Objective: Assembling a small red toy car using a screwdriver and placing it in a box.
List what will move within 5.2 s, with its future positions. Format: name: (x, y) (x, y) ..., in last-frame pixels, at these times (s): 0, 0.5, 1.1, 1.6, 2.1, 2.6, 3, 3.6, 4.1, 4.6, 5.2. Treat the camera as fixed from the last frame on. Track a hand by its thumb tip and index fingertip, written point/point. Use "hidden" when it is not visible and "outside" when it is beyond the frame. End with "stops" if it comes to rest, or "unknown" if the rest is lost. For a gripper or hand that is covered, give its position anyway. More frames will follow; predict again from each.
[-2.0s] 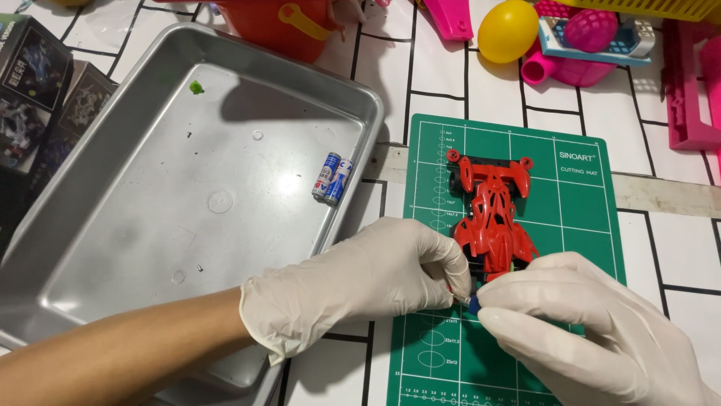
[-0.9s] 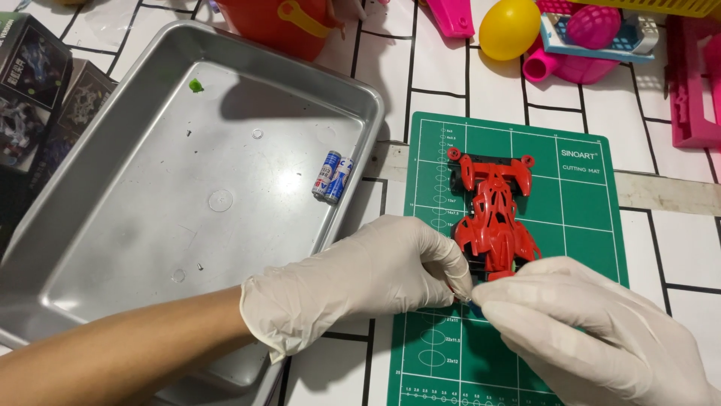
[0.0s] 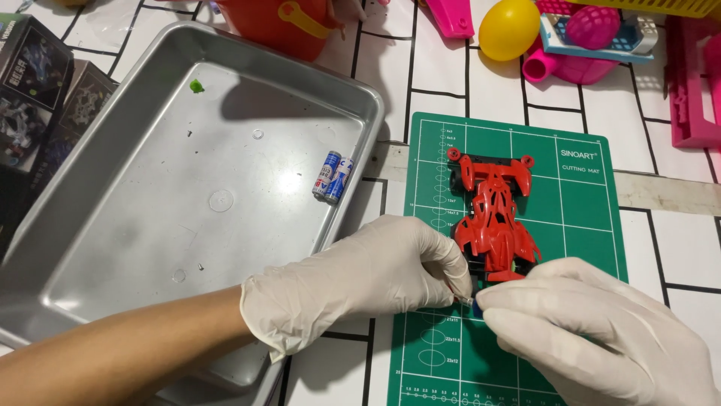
blue-handled screwdriver: (478, 308) (563, 283) (645, 260) (605, 201) (604, 190) (598, 194) (649, 224) (593, 268) (587, 270) (587, 269) (580, 276)
tiny metal screw: (202, 267) (202, 267) (202, 267) (202, 267) hidden hidden hidden (503, 259) (499, 262) (502, 263) (497, 253)
left hand: (450, 299)/(466, 296) (445, 299)/(465, 302) (445, 282)/(458, 291) (260, 157)/(273, 151) (196, 272)/(212, 264) (233, 263)/(236, 254) (444, 278)/(454, 242) (504, 278)/(516, 226) (500, 277)/(518, 223) (502, 281)/(520, 226) (506, 267)/(521, 217)
right hand: (513, 322)/(489, 299) (493, 322)/(469, 291) (675, 265)/(645, 227) (594, 207)/(598, 161) (591, 193)/(592, 150) (588, 200)/(589, 149) (666, 229)/(692, 178) (591, 281)/(592, 233) (585, 282)/(581, 236) (592, 279)/(577, 235) (583, 296)/(598, 259)

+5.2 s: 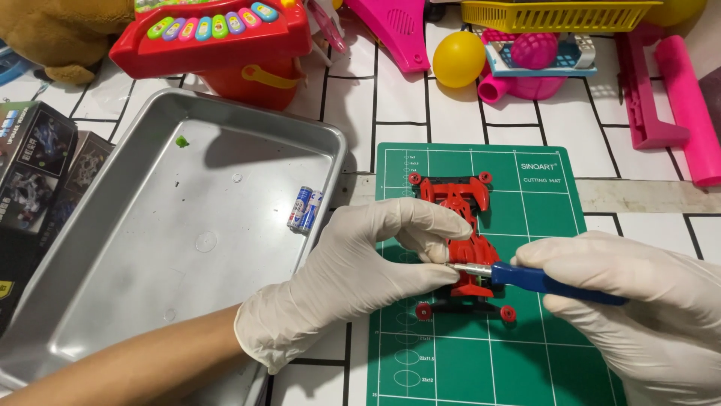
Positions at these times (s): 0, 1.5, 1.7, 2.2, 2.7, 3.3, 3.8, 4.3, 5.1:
red toy car: (463, 246) (463, 246) (459, 231) (449, 221) stops
blue-handled screwdriver: (535, 281) (577, 284) (598, 288) (554, 285) (529, 287) (519, 290) (506, 294) (516, 299) (518, 300)
tiny metal screw: (448, 265) (466, 276) (482, 278) (463, 282) (475, 294) stops
left hand: (460, 277)/(464, 229) (465, 302)/(483, 253) (463, 325)/(490, 283) (430, 263)/(450, 260) (432, 298)/(466, 256) (433, 295)/(466, 253) stops
right hand: (541, 300)/(547, 263) (593, 295)/(570, 256) (602, 297)/(569, 272) (561, 294)/(544, 255) (529, 296)/(511, 250) (519, 295)/(503, 251) (516, 312)/(485, 253) (514, 313)/(490, 258) (503, 320)/(495, 269)

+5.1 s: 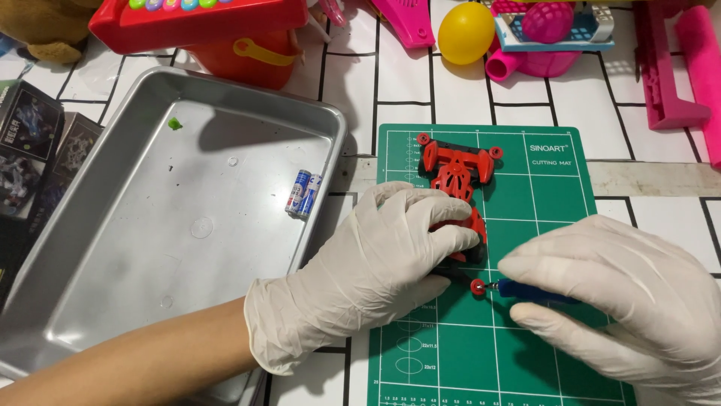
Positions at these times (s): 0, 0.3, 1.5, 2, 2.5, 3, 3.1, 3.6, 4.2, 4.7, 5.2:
blue-handled screwdriver: (530, 291) (524, 290) (513, 295) (519, 300) (520, 296) (531, 286) (533, 284) (579, 257) (581, 244) (581, 234) (612, 226)
left hand: (439, 283)/(469, 239) (441, 283)/(467, 239) (443, 286)/(470, 240) (444, 286)/(470, 243) (443, 285)/(469, 241) (446, 288)/(475, 243) (448, 288)/(476, 242) (479, 278)/(482, 209) (182, 154)/(187, 138) (167, 160)/(195, 152) (198, 156)/(197, 154)
right hand: (513, 312)/(506, 258) (518, 296)/(495, 250) (537, 306)/(494, 263) (527, 316)/(490, 264) (521, 312)/(493, 262) (514, 302)/(514, 255) (515, 300)/(518, 254) (569, 271)/(589, 199) (579, 262)/(586, 183) (575, 242)/(579, 176) (609, 224)/(593, 200)

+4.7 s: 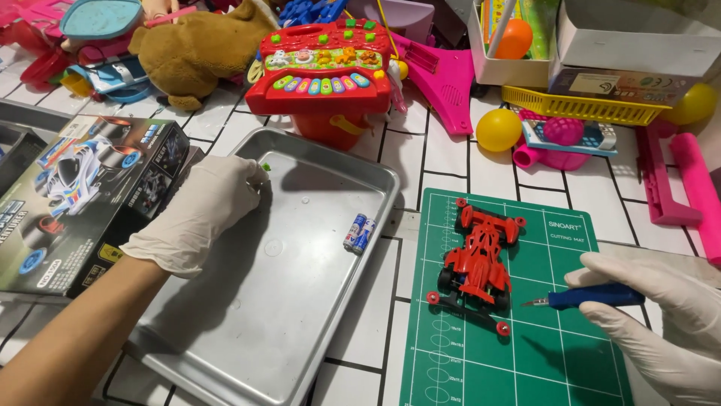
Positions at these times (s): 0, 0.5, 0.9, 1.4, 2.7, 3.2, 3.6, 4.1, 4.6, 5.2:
red toy car: (479, 263) (479, 263) (479, 263) (479, 263) (479, 263) (479, 263) (479, 263) (482, 259) (474, 317) (471, 326)
blue-handled screwdriver: (586, 298) (619, 306) (622, 320) (592, 364) (541, 355) (540, 355) (561, 364) (614, 244) (579, 257) (563, 264)
tiny metal screw: hidden hidden hidden hidden (444, 303) (443, 299) (463, 326) (534, 245) (518, 260) (510, 266)
left hand: (247, 193)/(267, 190) (274, 193)/(273, 192) (386, 251)/(397, 262) (452, 322)/(462, 282) (452, 318)/(462, 270) (454, 315)/(459, 268) (455, 322)/(462, 264) (462, 358)/(482, 279) (475, 380)/(479, 326) (476, 386)/(473, 342)
right hand: (581, 304)/(584, 249) (616, 303)/(601, 280) (603, 304)/(607, 332) (615, 338)/(563, 363) (557, 376)/(572, 367) (560, 391)/(545, 335) (551, 347)/(571, 384) (621, 241)/(654, 198) (582, 251)/(604, 215) (562, 263)/(577, 224)

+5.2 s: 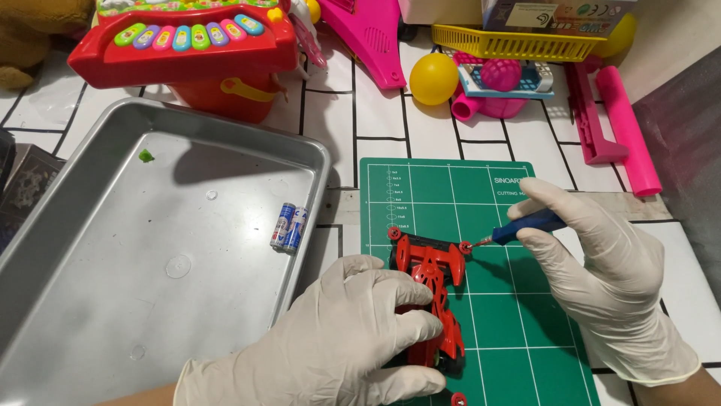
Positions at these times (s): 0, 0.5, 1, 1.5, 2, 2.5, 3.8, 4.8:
blue-handled screwdriver: (520, 229) (514, 232) (511, 226) (501, 227) (501, 225) (502, 227) (504, 226) (502, 239)
right hand: (519, 228)/(533, 183) (508, 231)/(519, 189) (494, 223)/(513, 202) (494, 226)/(492, 187) (496, 228)/(494, 190) (499, 229)/(501, 191) (498, 229)/(500, 189) (497, 249)/(503, 201)

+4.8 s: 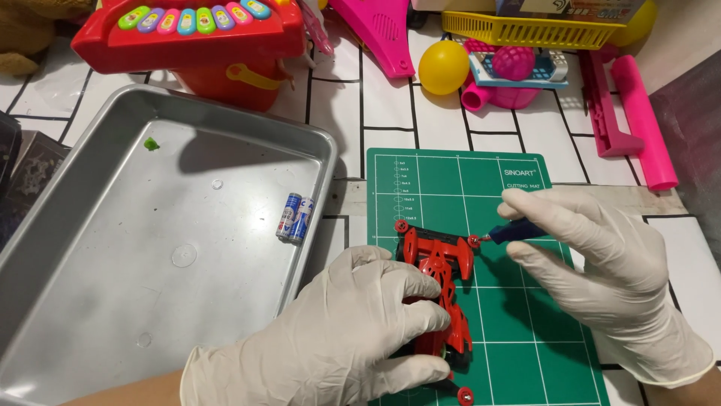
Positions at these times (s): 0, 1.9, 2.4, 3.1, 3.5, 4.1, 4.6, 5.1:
red toy car: (437, 297) (434, 294) (434, 294) (434, 294) (434, 294) (447, 300) (463, 306) (415, 248)
blue-handled screwdriver: (514, 232) hidden hidden (518, 216) (564, 247) (582, 225) (657, 203) (667, 221)
blue and silver AA battery: (288, 215) (274, 191) (229, 184) stops
blue and silver AA battery: (302, 219) (285, 200) (247, 192) stops
left hand: (451, 372)/(442, 323) (274, 208)/(286, 188) (169, 259)/(175, 259) outside/(161, 404) (312, 385)/(309, 312) (471, 324)/(417, 265) (495, 344)/(449, 279) (427, 253)/(409, 254)

